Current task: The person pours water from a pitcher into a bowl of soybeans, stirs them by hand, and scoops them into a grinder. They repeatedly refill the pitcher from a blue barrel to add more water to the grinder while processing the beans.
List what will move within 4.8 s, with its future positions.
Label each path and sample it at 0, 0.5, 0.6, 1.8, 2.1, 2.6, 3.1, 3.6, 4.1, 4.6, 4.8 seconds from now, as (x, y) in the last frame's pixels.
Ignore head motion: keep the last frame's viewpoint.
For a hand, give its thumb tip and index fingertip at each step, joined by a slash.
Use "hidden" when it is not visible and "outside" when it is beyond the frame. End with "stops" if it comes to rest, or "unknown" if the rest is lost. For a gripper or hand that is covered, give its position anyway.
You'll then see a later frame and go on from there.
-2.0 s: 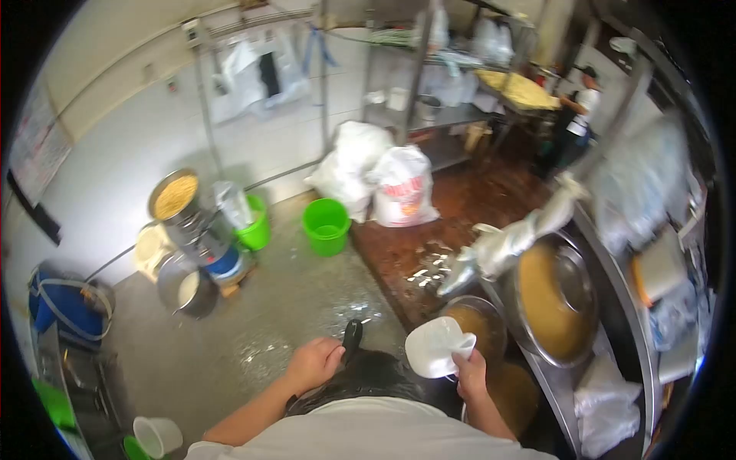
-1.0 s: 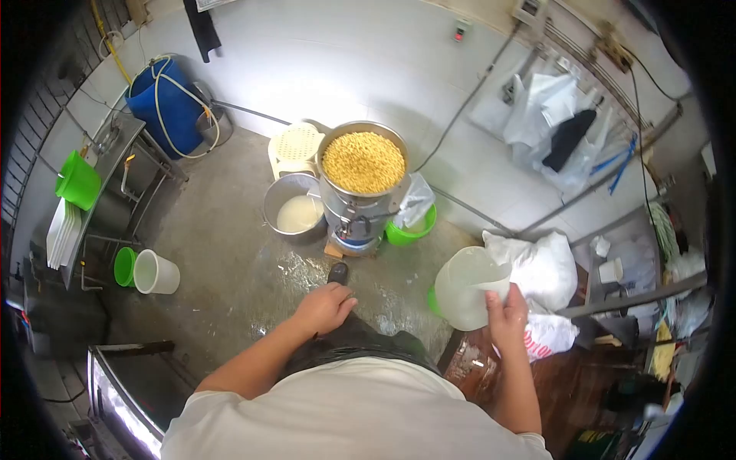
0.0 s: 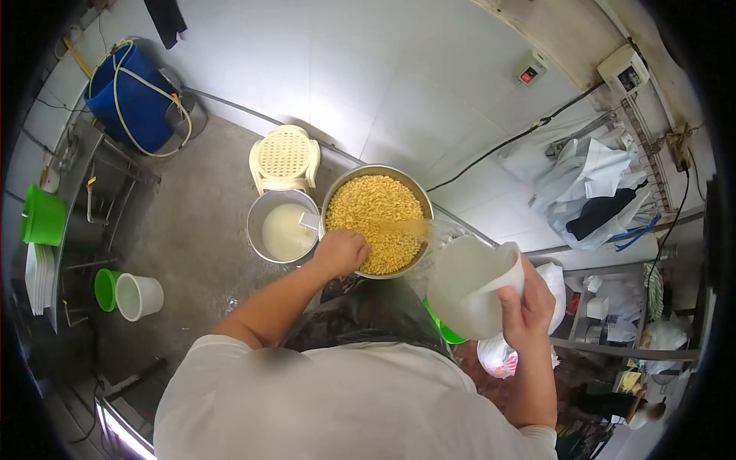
white plastic pitcher: (473, 286) (465, 276) (462, 274) (444, 271) (444, 271) (443, 274) (439, 271) stops
right hand: (501, 283)/(517, 250) (489, 269)/(510, 230) (486, 266)/(508, 227) (464, 258)/(485, 220) (462, 258)/(483, 219) (457, 260)/(476, 222) (452, 255)/(471, 219) (447, 250)/(465, 213) (443, 247)/(462, 213) stops

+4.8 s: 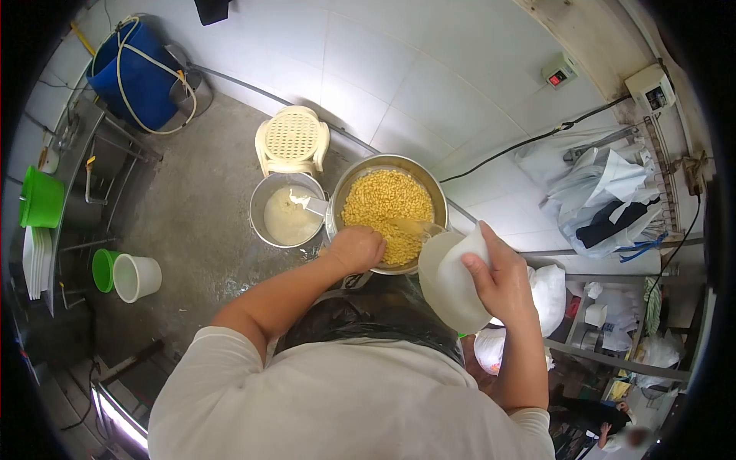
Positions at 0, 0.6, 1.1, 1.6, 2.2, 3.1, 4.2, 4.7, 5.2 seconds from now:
white plastic pitcher: (454, 278) (457, 280) (458, 279) (457, 279) (459, 279) (460, 278) (461, 283) (465, 285) (471, 277)
right hand: (465, 255)/(485, 220) (465, 256)/(486, 222) (467, 251)/(486, 218) (464, 250)/(483, 220) (465, 248)/(483, 219) (464, 246)/(482, 218) (463, 248)/(480, 221) (465, 248)/(480, 222) (469, 238)/(485, 217)

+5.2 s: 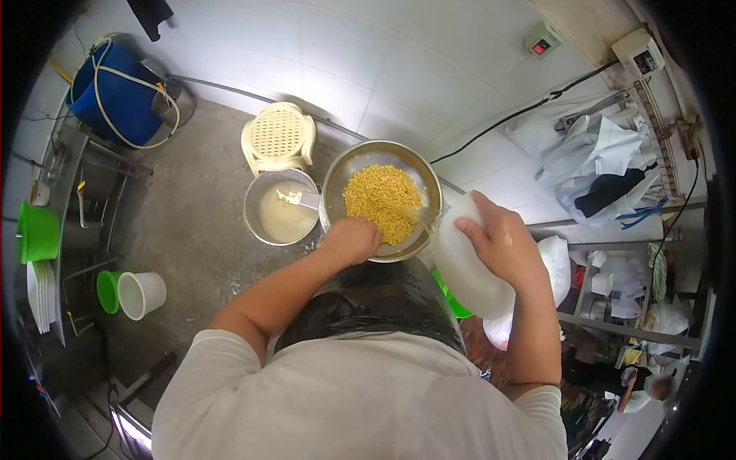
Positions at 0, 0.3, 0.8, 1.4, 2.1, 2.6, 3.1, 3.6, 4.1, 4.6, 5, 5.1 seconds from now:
white plastic pitcher: (469, 259) (456, 269) (468, 265) (431, 222) (461, 370) outside outside outside outside outside outside outside
left hand: (379, 230)/(367, 234) (379, 231)/(367, 235) (379, 230)/(367, 235) (375, 232)/(365, 236) (388, 241)/(371, 240) (425, 443)/(430, 430) outside outside outside/(464, 459) outside/(454, 459) outside outside
right hand: (463, 220)/(478, 196) (461, 239)/(479, 213) (457, 219)/(470, 205) (420, 182)/(434, 157) (467, 385)/(493, 376) outside outside outside outside outside outside outside

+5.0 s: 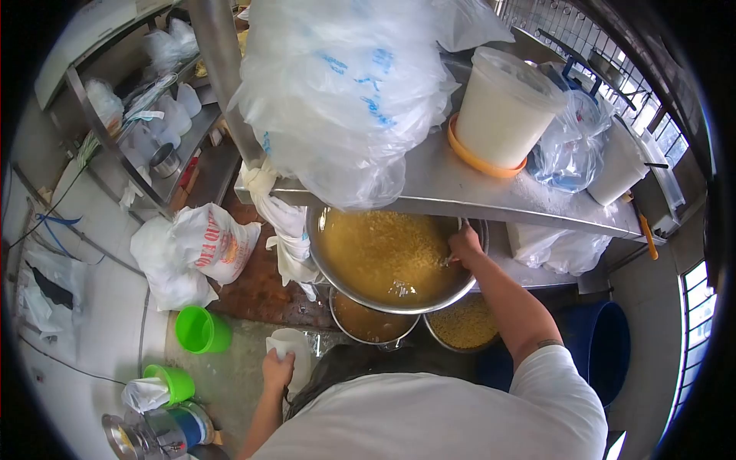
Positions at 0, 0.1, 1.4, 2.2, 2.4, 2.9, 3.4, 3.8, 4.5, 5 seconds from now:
white plastic pitcher: (290, 354) (291, 358) outside outside outside outside outside outside outside outside
round metal colander: (431, 244) (420, 244) (336, 324) (113, 424) (90, 426) (91, 445) (117, 422) (221, 445) (444, 227) (454, 209)
left hand: (291, 350)/(288, 352) (291, 352)/(287, 353) outside outside outside outside outside outside outside outside
right hand: (452, 239)/(455, 220) (447, 240)/(455, 216) (398, 323)/(394, 299) (132, 416)/(128, 405) (101, 422)/(96, 410) (101, 430)/(87, 427) (143, 415)/(145, 409) (288, 451)/(293, 438) (481, 239)/(506, 222) (473, 204)/(468, 189)

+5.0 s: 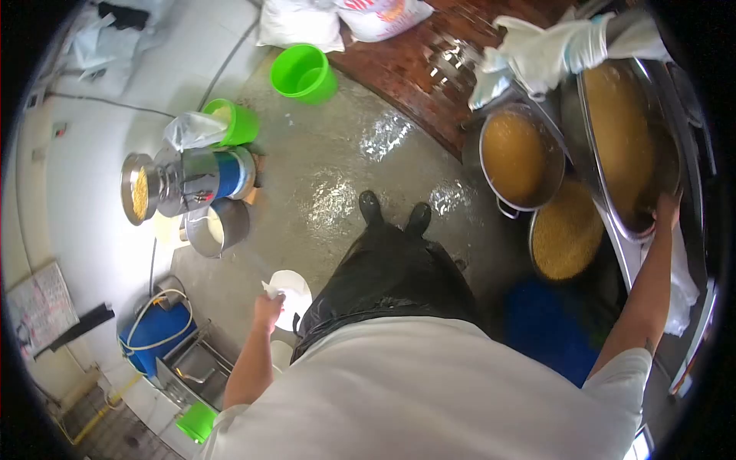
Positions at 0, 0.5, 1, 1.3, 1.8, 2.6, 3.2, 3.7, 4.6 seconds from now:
white plastic pitcher: (289, 299) (286, 268) (287, 251) (284, 269) (273, 284) (263, 342) (221, 302) (209, 283) (203, 299)
round metal colander: (658, 172) (634, 154) (612, 123) (631, 133) (608, 158) (267, 164) (214, 100) (181, 143) (95, 198)
left hand: (282, 292)/(280, 294) (287, 270)/(275, 271) (284, 254)/(283, 255) (287, 269)/(280, 266) (272, 285)/(267, 286) (258, 337)/(257, 336) (217, 297)/(220, 298) (203, 281)/(204, 281) (199, 296)/(201, 296)
right hand: (661, 184)/(668, 170) (642, 187)/(655, 178) (623, 161)/(619, 152) (635, 181)/(631, 170) (613, 235)/(614, 210) (293, 220)/(306, 188) (235, 129)/(240, 109) (194, 158)/(200, 140) (106, 188)/(89, 186)

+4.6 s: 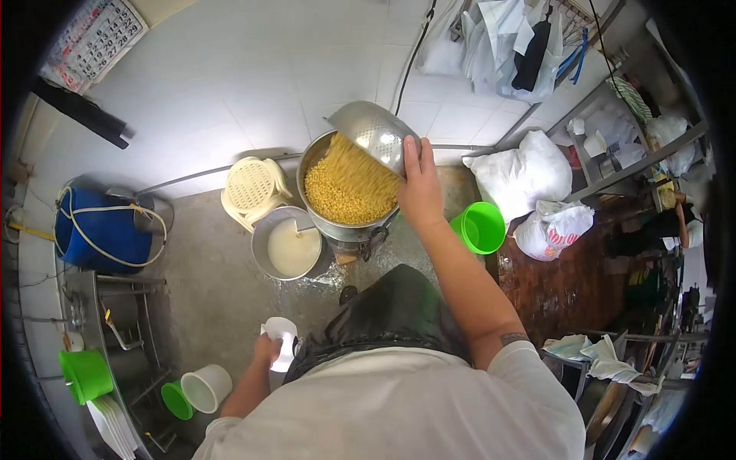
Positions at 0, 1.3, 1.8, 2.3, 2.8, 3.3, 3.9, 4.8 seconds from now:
white plastic pitcher: (279, 342) (320, 333) (312, 346) (307, 350) (303, 355) (298, 359) (266, 317) (315, 188)
round metal colander: (375, 140) (602, 422) hidden hidden hidden hidden hidden hidden
left hand: (280, 337)/(273, 333) (320, 331)/(316, 328) (313, 354)/(304, 350) (313, 348)/(307, 350) (312, 350)/(307, 354) (296, 366)/(290, 361) (264, 319)/(257, 318) (343, 137)/(308, 153)
right hand: (412, 171)/(410, 133) (595, 438)/(593, 430) (426, 327)/(427, 330) (395, 256)/(396, 255) (402, 268)/(403, 272) (462, 286)/(462, 289) (427, 272)/(430, 274) (332, 178)/(322, 154)

